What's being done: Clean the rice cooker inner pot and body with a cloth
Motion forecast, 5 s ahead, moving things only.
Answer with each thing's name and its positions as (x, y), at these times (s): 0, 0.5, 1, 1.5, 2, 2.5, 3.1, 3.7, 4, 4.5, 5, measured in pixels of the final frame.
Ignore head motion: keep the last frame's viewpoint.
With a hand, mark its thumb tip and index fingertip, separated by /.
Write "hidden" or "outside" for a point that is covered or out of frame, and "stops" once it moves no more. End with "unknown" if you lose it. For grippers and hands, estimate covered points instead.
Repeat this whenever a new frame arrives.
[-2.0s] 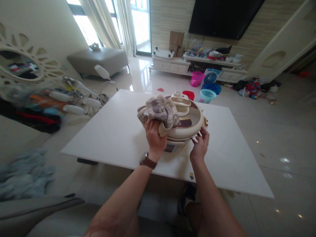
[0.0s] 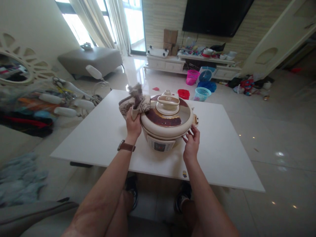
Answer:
beige and brown patterned cloth: hidden (131, 114) (133, 122) (135, 129) (135, 127) (135, 131) (137, 130) (132, 127) (135, 118) (157, 114) hidden

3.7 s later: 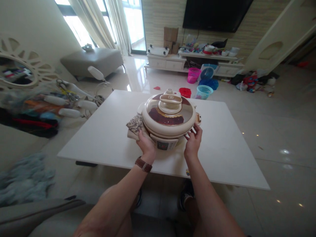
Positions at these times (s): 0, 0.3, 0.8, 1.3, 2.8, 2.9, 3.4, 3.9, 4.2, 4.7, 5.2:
beige and brown patterned cloth: (135, 126) (138, 117) (160, 113) hidden (143, 111) (138, 113) (137, 129) (136, 124) (136, 124) (136, 126) (138, 121)
left hand: (139, 129)/(139, 127) (149, 127)/(147, 122) (164, 129)/(162, 124) unknown

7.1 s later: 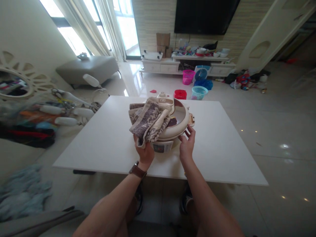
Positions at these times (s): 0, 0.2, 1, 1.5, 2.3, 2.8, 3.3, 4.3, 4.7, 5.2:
beige and brown patterned cloth: (150, 120) (141, 123) (137, 113) (133, 131) (132, 113) (129, 112) (129, 116) (129, 126) (151, 127) (139, 118)
left hand: (147, 136)/(147, 130) (141, 137)/(138, 130) (137, 122)/(138, 117) (134, 132)/(135, 130) (134, 120)/(134, 116) (130, 117)/(132, 115) unknown

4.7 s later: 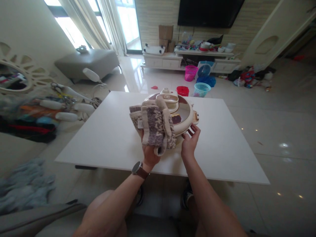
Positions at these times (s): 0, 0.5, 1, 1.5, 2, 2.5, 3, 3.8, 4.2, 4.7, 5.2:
beige and brown patterned cloth: (154, 124) (141, 114) (156, 121) (170, 134) (193, 143) (194, 119) (183, 117) (193, 120) (192, 118) (197, 111) (181, 127)
left hand: (161, 144)/(159, 137) (146, 126)/(144, 122) (162, 140)/(162, 137) (148, 133)/(162, 132) (169, 142)/(179, 139) (143, 134)/(142, 130) (146, 133)/(147, 127) (151, 142)/(143, 123) (151, 140)/(142, 123) (155, 138)/(145, 122) (157, 138)/(146, 122)
right hand: (185, 134)/(191, 125) (189, 134)/(193, 129) (191, 134)/(194, 130) (180, 152)/(180, 150) (220, 145)/(201, 136) (186, 132)/(187, 122) (178, 129)/(178, 120) (187, 133)/(191, 126) (186, 131)/(189, 125) (191, 121)/(195, 115) (170, 142)/(172, 132)

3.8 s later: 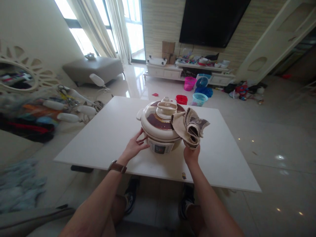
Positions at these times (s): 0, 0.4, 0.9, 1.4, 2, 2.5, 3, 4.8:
beige and brown patterned cloth: (190, 126) (189, 124) (194, 118) (179, 132) (193, 140) (194, 142) hidden hidden
left hand: (151, 145)/(143, 127) (150, 143)/(143, 127) (155, 142)/(145, 126) (156, 141)/(147, 126) stops
right hand: (184, 138)/(188, 132) (183, 136)/(186, 130) (188, 128)/(192, 122) (168, 146)/(170, 137) (186, 139)/(188, 134) (180, 143)/(183, 139) unknown

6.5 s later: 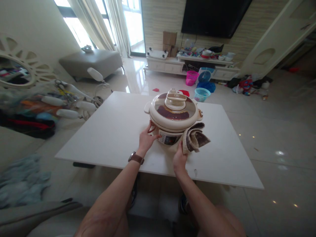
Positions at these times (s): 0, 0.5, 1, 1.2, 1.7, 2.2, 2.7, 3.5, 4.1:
beige and brown patterned cloth: (195, 139) (188, 142) (183, 145) (181, 147) (179, 149) (179, 148) (177, 144) (215, 128) (202, 131)
left hand: (161, 136)/(151, 119) (161, 135)/(153, 120) (155, 126)/(155, 122) (155, 127)/(154, 122) (154, 126)/(155, 123) (153, 127)/(152, 121) (153, 127)/(151, 120) (157, 128)/(153, 122) (156, 128)/(152, 122)

